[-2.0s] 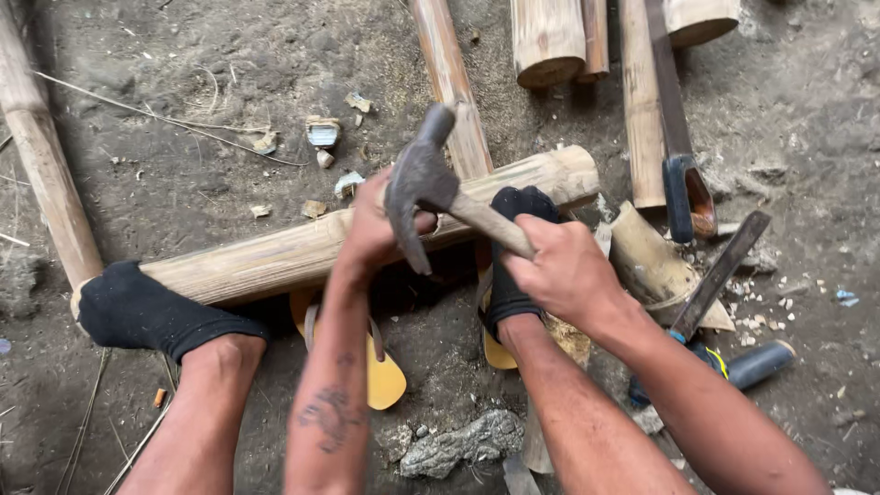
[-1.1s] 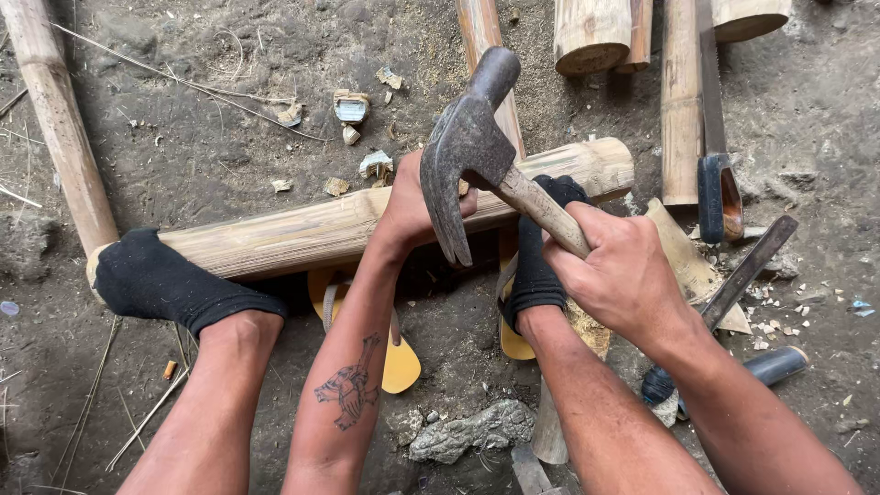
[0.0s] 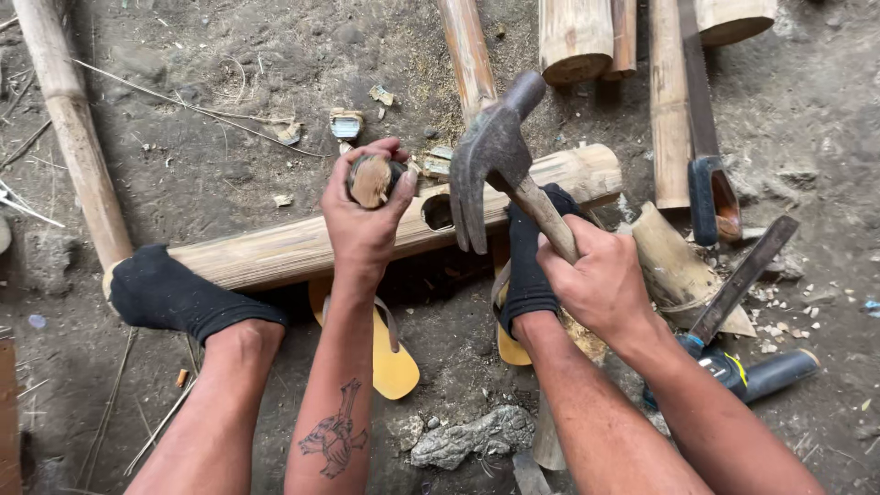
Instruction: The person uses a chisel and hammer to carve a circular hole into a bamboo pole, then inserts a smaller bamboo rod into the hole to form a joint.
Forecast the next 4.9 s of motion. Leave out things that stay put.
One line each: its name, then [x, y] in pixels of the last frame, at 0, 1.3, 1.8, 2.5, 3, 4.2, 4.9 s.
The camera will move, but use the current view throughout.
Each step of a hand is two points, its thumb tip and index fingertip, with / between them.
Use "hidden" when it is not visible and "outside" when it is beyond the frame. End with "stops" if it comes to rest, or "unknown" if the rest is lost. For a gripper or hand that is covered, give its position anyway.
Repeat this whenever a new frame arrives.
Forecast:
claw hammer with wooden handle: [528, 195] [495, 221] [471, 148] [493, 179] [502, 169] [507, 175] [482, 171]
chisel with black-taped wooden handle: [374, 180] [402, 180] [435, 205] [438, 199] hidden [434, 152] hidden
left hand: [411, 180]/[384, 160] [436, 180]/[414, 159] [452, 172]/[450, 173] [478, 176]/[471, 160] [474, 173]/[466, 163] [469, 162]/[456, 153] [464, 171]/[457, 144]
right hand: [546, 244]/[556, 249] [523, 269]/[543, 265] [505, 209]/[521, 219] [513, 229]/[522, 228] [514, 222]/[520, 225] [514, 229]/[520, 236] [518, 214]/[537, 225]

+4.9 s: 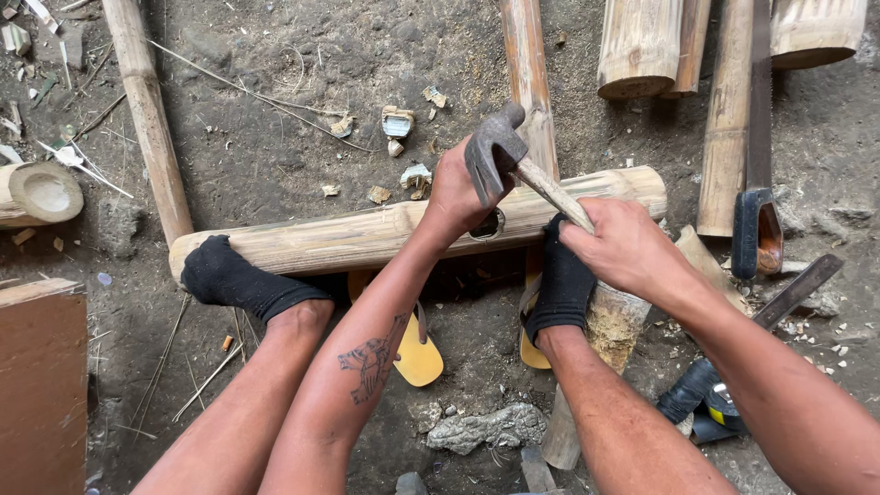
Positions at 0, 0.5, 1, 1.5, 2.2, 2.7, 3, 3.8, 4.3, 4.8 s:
claw hammer with wooden handle: [533, 176] [523, 179] [514, 195] [518, 192] [567, 194] [562, 180] [551, 171] [572, 90] [611, 98] [585, 144]
chisel with black-taped wooden handle: hidden hidden hidden hidden [468, 153] [464, 166] [450, 167] [464, 176] [477, 182] [481, 190]
left hand: [514, 173]/[508, 143] [511, 179]/[499, 158] [509, 188]/[498, 173] [508, 197]/[497, 167] [496, 163]/[484, 152] [492, 173]/[478, 165] [484, 163]/[468, 164] [493, 184]/[479, 179] [503, 188]/[487, 179] [501, 202]/[487, 195]
right hand: [568, 226]/[587, 240] [558, 227]/[573, 241] [558, 245]/[570, 252] [557, 243]/[572, 248] [561, 243]/[584, 273] [554, 233]/[562, 236] [552, 223]/[568, 231] [592, 184]/[617, 215] [585, 192]/[595, 216] [567, 180]/[560, 190]

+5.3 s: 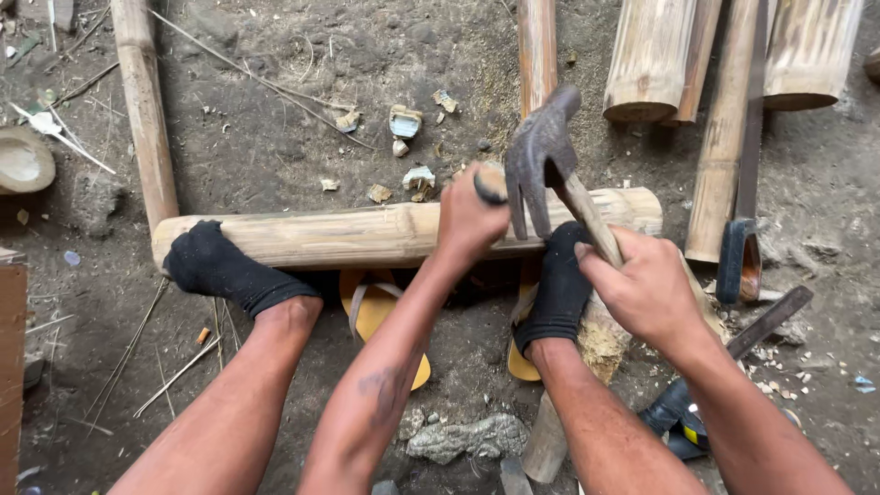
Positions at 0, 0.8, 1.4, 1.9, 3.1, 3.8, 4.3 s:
claw hammer with wooden handle: [575, 195] [545, 183] [498, 202] [499, 213] [586, 217] [580, 204] [584, 169]
chisel with black-taped wooden handle: [492, 186] [448, 185] [462, 205] hidden [473, 163] [458, 144] [457, 144]
left hand: [525, 189]/[499, 179] [495, 192]/[474, 182] [496, 200]/[481, 188] [496, 214]/[488, 178] [505, 168]/[477, 153] [493, 135]/[477, 131] [491, 134]/[473, 130]
right hand: [583, 249]/[591, 256] [574, 239]/[579, 233] [542, 248]/[553, 248] [550, 253]/[561, 252] [578, 259]/[589, 274] [574, 250]/[584, 267] [586, 231]/[598, 243]

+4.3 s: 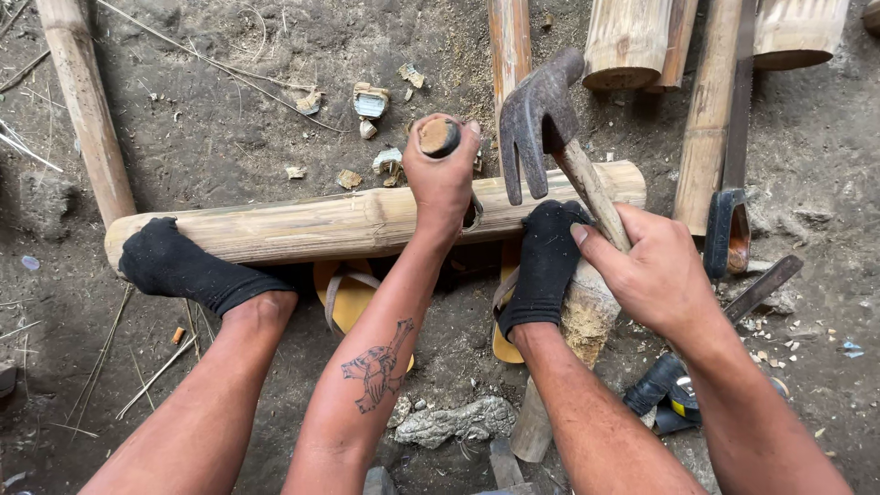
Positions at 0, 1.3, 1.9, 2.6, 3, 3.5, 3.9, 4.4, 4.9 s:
claw hammer with wooden handle: [576, 165] [578, 151] [593, 204] [574, 182] [564, 154] [598, 125] [522, 187] [571, 224] [586, 207]
chisel with black-taped wooden handle: [439, 139] [476, 198] [453, 170] [465, 159] [465, 183] [476, 187] [479, 194] [425, 174] [487, 154]
left hand: [474, 127]/[455, 123] [495, 193]/[484, 182] [488, 175]/[478, 167] [510, 167]/[501, 154] [521, 187]/[507, 173] [516, 196]/[506, 169] [516, 204]/[495, 169] [465, 169]/[454, 162] [524, 165]/[516, 162]
right hand: [580, 234]/[593, 244] [636, 263]/[644, 264] [616, 281]/[627, 286] [604, 257]/[615, 265] [577, 222]/[592, 226] [631, 215]/[642, 242] [582, 265]/[597, 254] [594, 290]/[605, 296] [600, 270]/[613, 280]

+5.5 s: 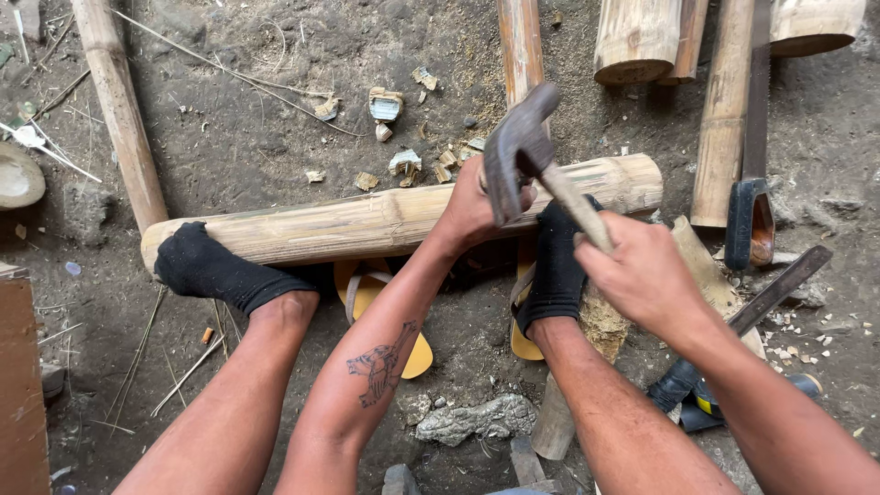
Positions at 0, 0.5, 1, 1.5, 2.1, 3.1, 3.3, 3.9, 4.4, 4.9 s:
claw hammer with wooden handle: [558, 184] [582, 171] [576, 163] [571, 207] [596, 185] [655, 170] [540, 202] [596, 197] [581, 194] [563, 188]
chisel with black-taped wooden handle: [488, 179] [498, 176] [488, 189] [426, 175] [509, 159] [515, 181] [517, 202] [424, 163] [430, 168] [421, 176]
left hand: [539, 193]/[534, 174] [537, 198]/[532, 167] [525, 211]/[526, 178] [446, 153]/[440, 149] [541, 183]/[538, 154] [533, 203]/[532, 182] [526, 214]/[525, 177] [434, 156]/[418, 132] [461, 167]/[442, 150] [450, 165]/[436, 154]
right hand: [581, 244]/[591, 265] [614, 236]/[622, 246] [602, 230]/[610, 237] [591, 267]/[603, 273] [606, 250]/[617, 263] [624, 233]/[632, 254] [559, 247]/[572, 248] [589, 253]/[608, 270] [575, 249]/[587, 258] [571, 249]/[583, 260]

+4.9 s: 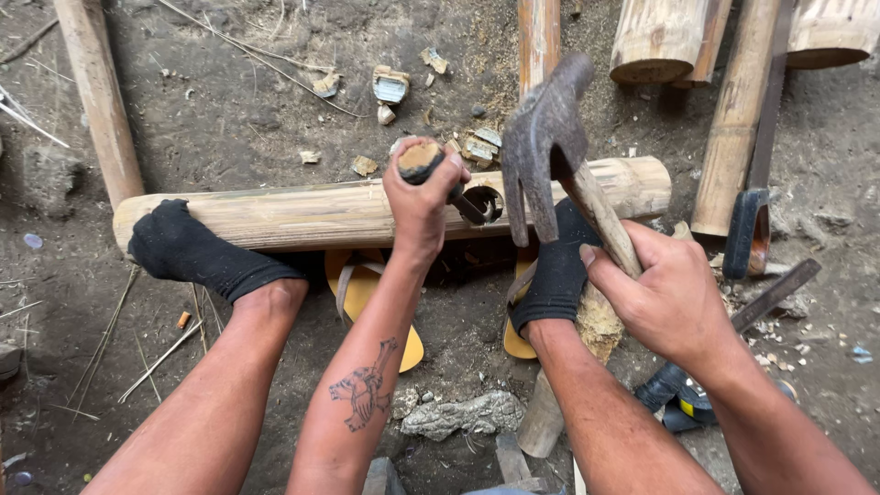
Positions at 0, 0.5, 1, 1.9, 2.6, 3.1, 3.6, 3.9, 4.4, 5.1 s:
claw hammer with wooden handle: [586, 190] [535, 187] [498, 182] [589, 213] [577, 193] [538, 192] [529, 192] [567, 197] [599, 216] [603, 195]
chisel with black-taped wooden handle: [428, 168] [426, 177] [461, 190] [444, 162] [445, 166] [437, 170] [454, 159] [464, 153] [481, 142] [512, 146]
left hand: [460, 158]/[444, 144] [466, 171]/[454, 150] [497, 191]/[484, 177] [475, 157]/[466, 151] [478, 170]/[469, 164] [488, 186]/[475, 162] [520, 199]/[504, 168] [522, 210]/[507, 191] [508, 156]/[490, 131] [550, 172]/[553, 146]
right hand: [592, 256]/[602, 267] [578, 252]/[582, 244] [561, 240]/[581, 241] [606, 271]/[623, 280] [604, 260]/[619, 260] [588, 259]/[600, 250] [569, 246]/[595, 241] [591, 257]/[603, 254] [601, 275]/[609, 271] [604, 253]/[610, 256]

